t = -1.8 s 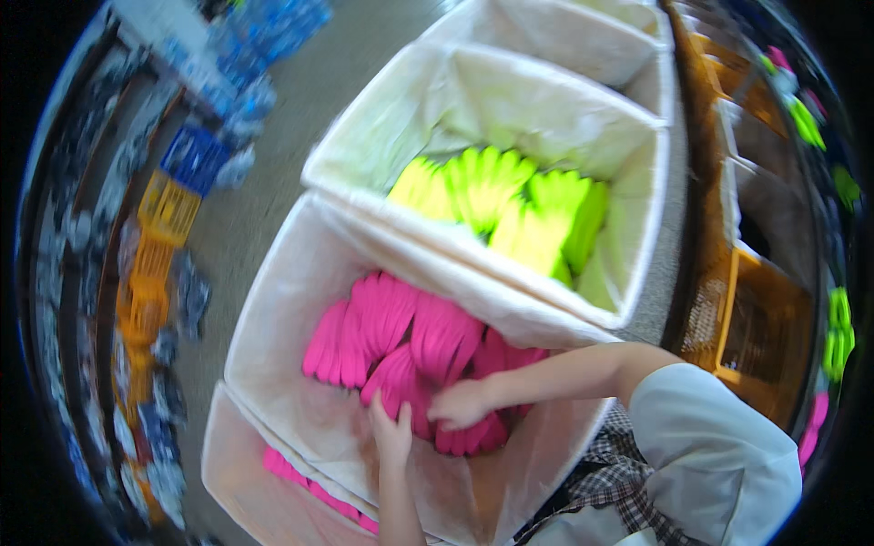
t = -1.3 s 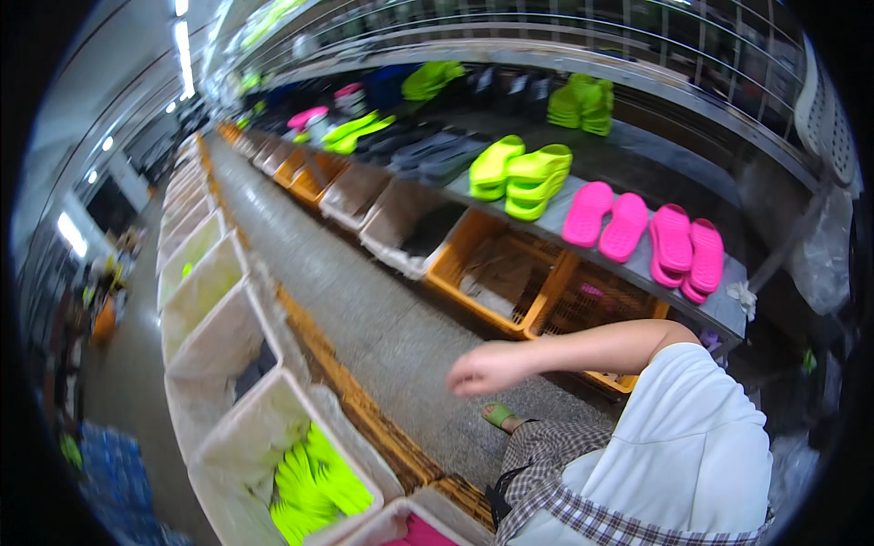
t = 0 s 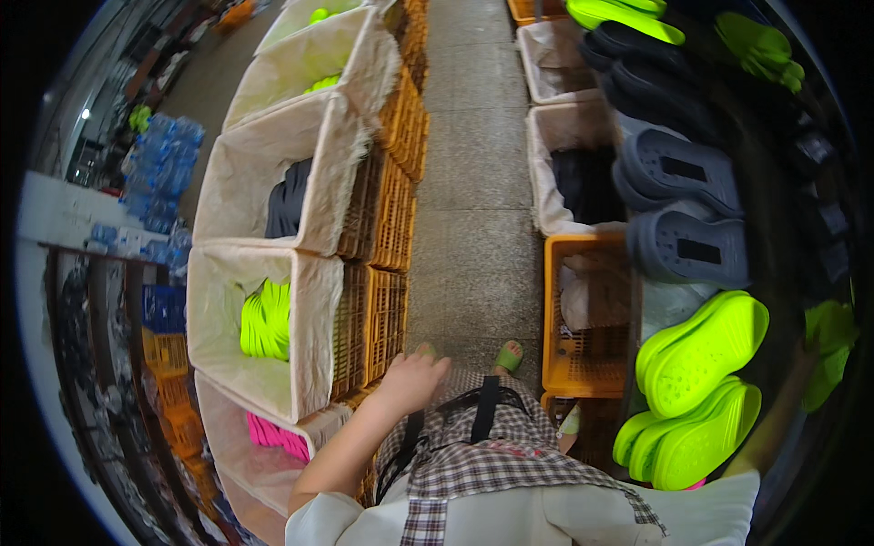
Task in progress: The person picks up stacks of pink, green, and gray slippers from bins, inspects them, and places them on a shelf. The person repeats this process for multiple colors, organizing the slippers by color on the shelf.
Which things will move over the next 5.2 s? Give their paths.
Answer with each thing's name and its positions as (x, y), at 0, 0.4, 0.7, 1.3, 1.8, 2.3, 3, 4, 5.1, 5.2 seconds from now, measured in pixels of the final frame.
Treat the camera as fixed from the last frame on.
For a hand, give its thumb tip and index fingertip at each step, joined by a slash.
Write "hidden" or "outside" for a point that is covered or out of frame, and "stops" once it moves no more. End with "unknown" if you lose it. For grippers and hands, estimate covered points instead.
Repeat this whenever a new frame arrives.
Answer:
stack of neon green slipper soles: (828, 348) (824, 342) (813, 364) (299, 281) (113, 345) (158, 356) (158, 332) (202, 347) (266, 410) (228, 441)
left hand: (439, 386)/(443, 360) (429, 381)/(437, 352) (407, 346)/(420, 315) (376, 340)/(398, 232) (270, 239)/(307, 211) (289, 241)/(334, 224) (298, 261)/(333, 236) (335, 326)/(340, 290) (331, 323)/(318, 279) (316, 324)/(329, 275)
right hand: (803, 334)/(815, 326) (805, 394)/(803, 386) (779, 452)/(779, 436) (463, 420)/(542, 350) (303, 372)/(366, 303) (310, 351)/(387, 283) (318, 407)/(386, 316) (359, 379)/(418, 279) (403, 373)/(432, 294) (409, 365)/(430, 297)

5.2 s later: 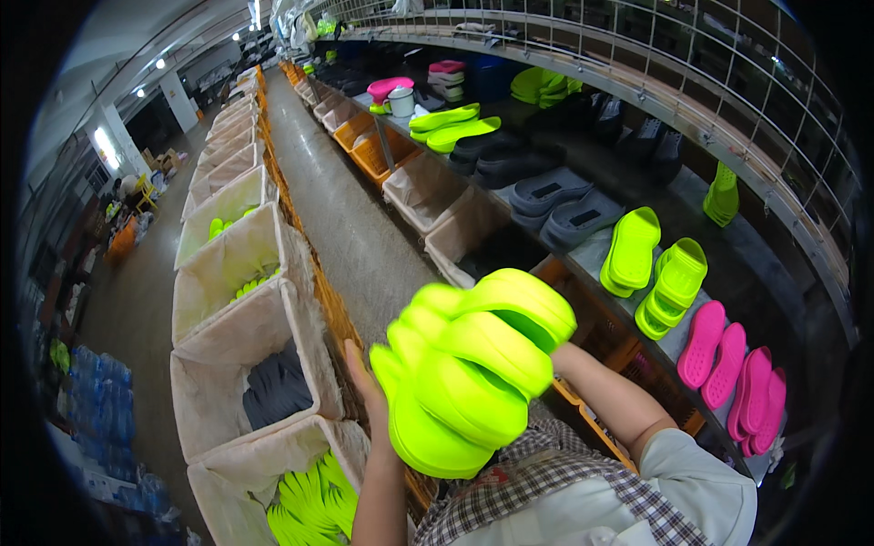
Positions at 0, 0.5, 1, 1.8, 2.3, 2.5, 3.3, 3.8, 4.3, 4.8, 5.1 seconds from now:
stack of neon green slipper soles: (467, 371) (435, 367) (432, 371) (420, 384) (421, 384) (423, 385) (445, 390) (456, 391) (445, 390) (413, 374) (316, 419)
single neon green slipper sole: (634, 247) (634, 247) (634, 247) (634, 247) (634, 247) (634, 247) (634, 247) (634, 247) (631, 249) (451, 304) (325, 410)
left hand: (417, 383)/(405, 350) (408, 397)/(416, 370) (408, 393)/(416, 369) (398, 413)/(401, 392) (392, 403)/(394, 384) (392, 397)/(394, 377) (421, 377)/(414, 359) (420, 383)/(429, 372) (436, 396)/(457, 391) (379, 382)/(399, 367) (324, 431)/(314, 427)
right hand: (492, 368)/(477, 315) (493, 360)/(478, 349) (484, 370)/(483, 358) (471, 358)/(441, 360) (480, 355)/(451, 356) (477, 364)/(449, 364) (480, 370)/(456, 369) (480, 374)/(467, 366) (645, 259)/(652, 256) (493, 319)/(504, 323) (358, 421)/(342, 393)

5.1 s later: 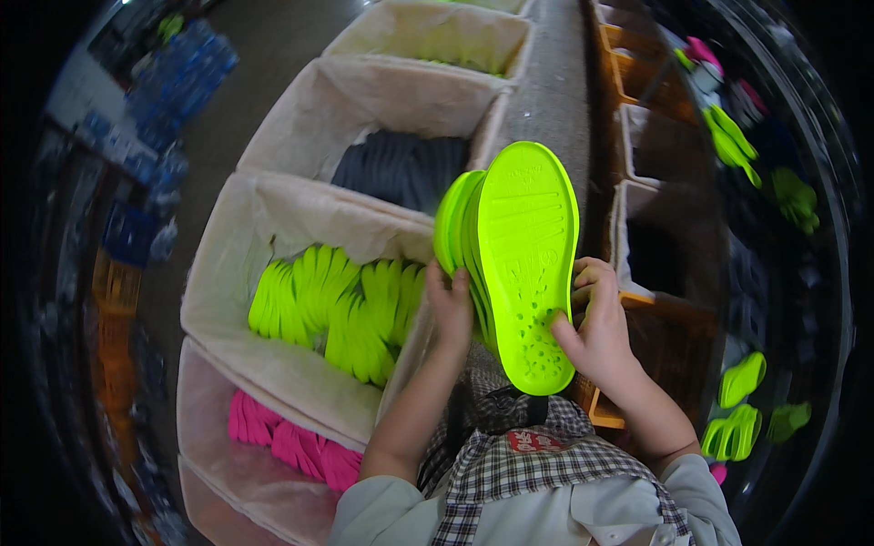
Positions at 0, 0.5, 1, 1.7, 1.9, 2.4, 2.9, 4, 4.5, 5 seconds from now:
stack of neon green slipper soles: (462, 246) (357, 330) (385, 355) hidden hidden hidden hidden hidden hidden hidden
single neon green slipper sole: (529, 266) (386, 333) (413, 363) hidden hidden hidden hidden hidden hidden hidden
stack of neon green slipper soles: (788, 422) (788, 422) (788, 422) (788, 422) (788, 422) (764, 425) (787, 414) (647, 208) (634, 251) (635, 268)
left hand: (463, 266)/(447, 250) (359, 330)/(336, 312) (382, 350)/(360, 328) (509, 222)/(487, 188) (593, 285)/(592, 244) (572, 341)/(587, 300) (586, 335)/(599, 297) (609, 217)/(631, 203) (608, 243)/(649, 243) (611, 253)/(650, 258)
right hand: (558, 311)/(575, 273) (404, 354)/(402, 347) (439, 367)/(427, 356) (783, 421)/(789, 419) (771, 443)/(774, 445) (768, 435)/(765, 434) (778, 445)/(779, 437) (614, 355)/(681, 312) (687, 297)/(680, 267) (686, 303)/(677, 280)

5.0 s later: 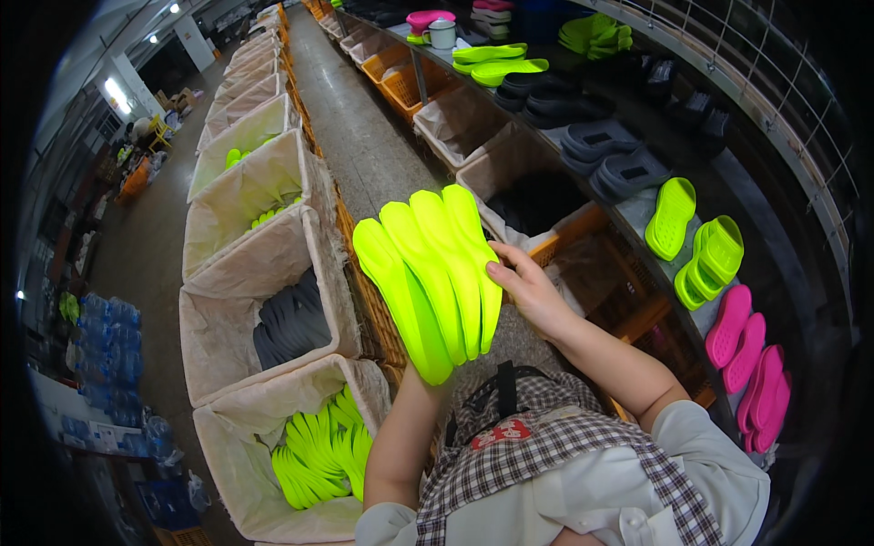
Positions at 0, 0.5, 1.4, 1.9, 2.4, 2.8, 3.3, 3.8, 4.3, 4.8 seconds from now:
stack of neon green slipper soles: (429, 280) (428, 276) (435, 274) (446, 275) (474, 286) (472, 305) (465, 309) (458, 309) (474, 293) (471, 310)
left hand: (403, 287)/(441, 257) (395, 278)/(438, 252) (397, 283)/(430, 258) (404, 296)/(429, 266) (433, 298)/(442, 265) (426, 317)/(455, 300) (419, 324)/(441, 306) (424, 335)/(430, 307) (413, 319)/(439, 301) (409, 316)/(444, 293)
right hand: (488, 264)/(482, 246) (496, 271)/(493, 259) (489, 297)/(496, 249) (502, 315)/(497, 242) (504, 293)/(506, 226) (537, 272)/(515, 261) (534, 280)/(512, 268) (547, 316)/(519, 284) (577, 270)/(534, 251) (553, 301)/(514, 287)

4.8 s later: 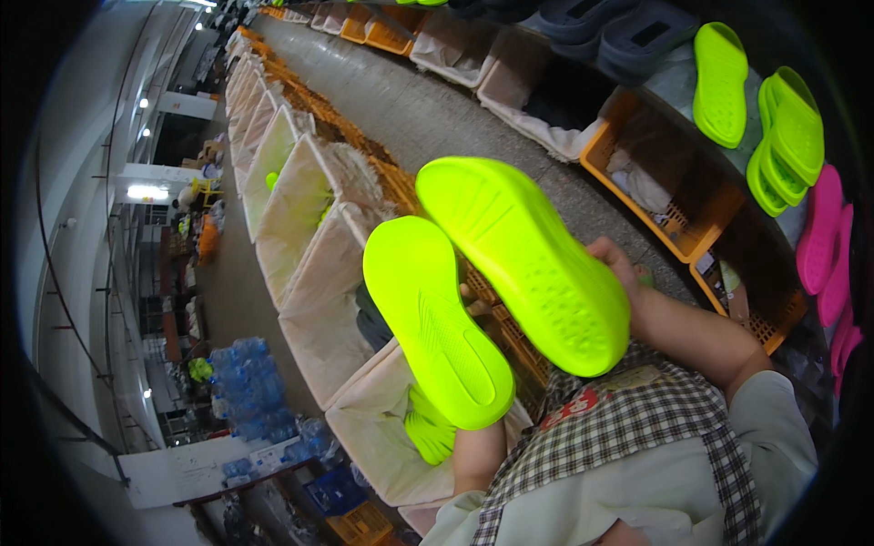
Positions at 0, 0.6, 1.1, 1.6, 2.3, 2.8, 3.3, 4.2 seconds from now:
stack of neon green slipper soles: (492, 287) (511, 278) (527, 275) (602, 255) (641, 235) (566, 259) (585, 354) (461, 377)
single neon green slipper sole: (796, 128) (796, 128) (796, 128) (796, 128) (691, 52) (575, 247) (609, 356) (480, 370)
left hand: (434, 310)/(460, 276) (437, 311)/(457, 302) (479, 280)/(495, 260) (582, 236)/(578, 200) (693, 252)/(703, 213) (601, 361)/(575, 313) (540, 425)/(525, 385) (475, 417)/(453, 404)
right hand: (584, 251)/(534, 245) (603, 251)/(561, 254) (614, 252)/(572, 239) (637, 232)/(608, 221) (666, 213)/(634, 218) (563, 217)/(544, 240) (539, 354)/(550, 362) (579, 315)/(584, 312)

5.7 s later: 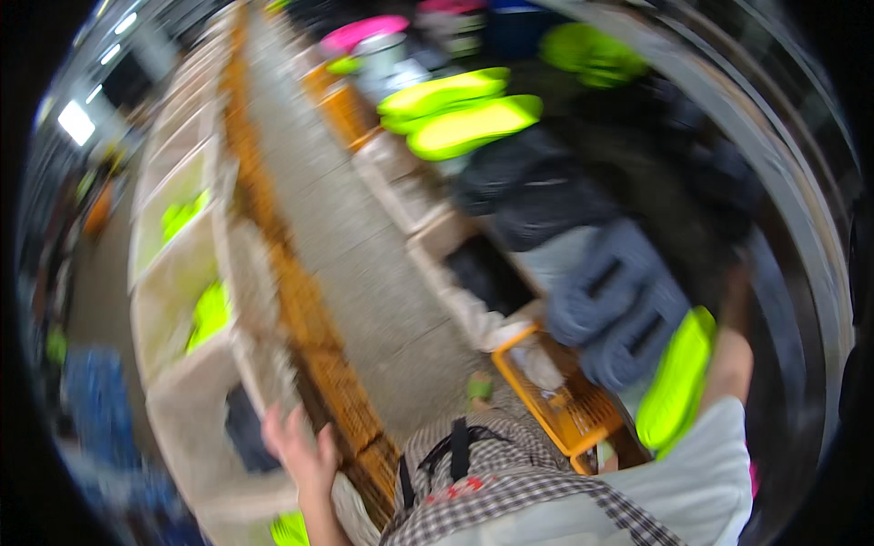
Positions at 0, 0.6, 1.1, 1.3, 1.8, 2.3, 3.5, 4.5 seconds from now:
stack of gray slipper soles: hidden (740, 200) (728, 244) (487, 227) (262, 279) (270, 285) (292, 287) (301, 319)
left hand: (321, 433)/(297, 413) (371, 397)/(361, 359) (378, 358)/(377, 314) (355, 349)/(351, 279) (254, 266)/(289, 250) (278, 281)/(308, 267) (285, 289)/(308, 268) (279, 319)/(299, 300)
right hand: (733, 250)/(742, 239) (746, 248)/(752, 246) (764, 337)/(744, 314) (587, 365)/(571, 323) (322, 414)/(293, 330) (324, 423)/(312, 308) (297, 335)/(331, 284) (333, 354)/(340, 311)

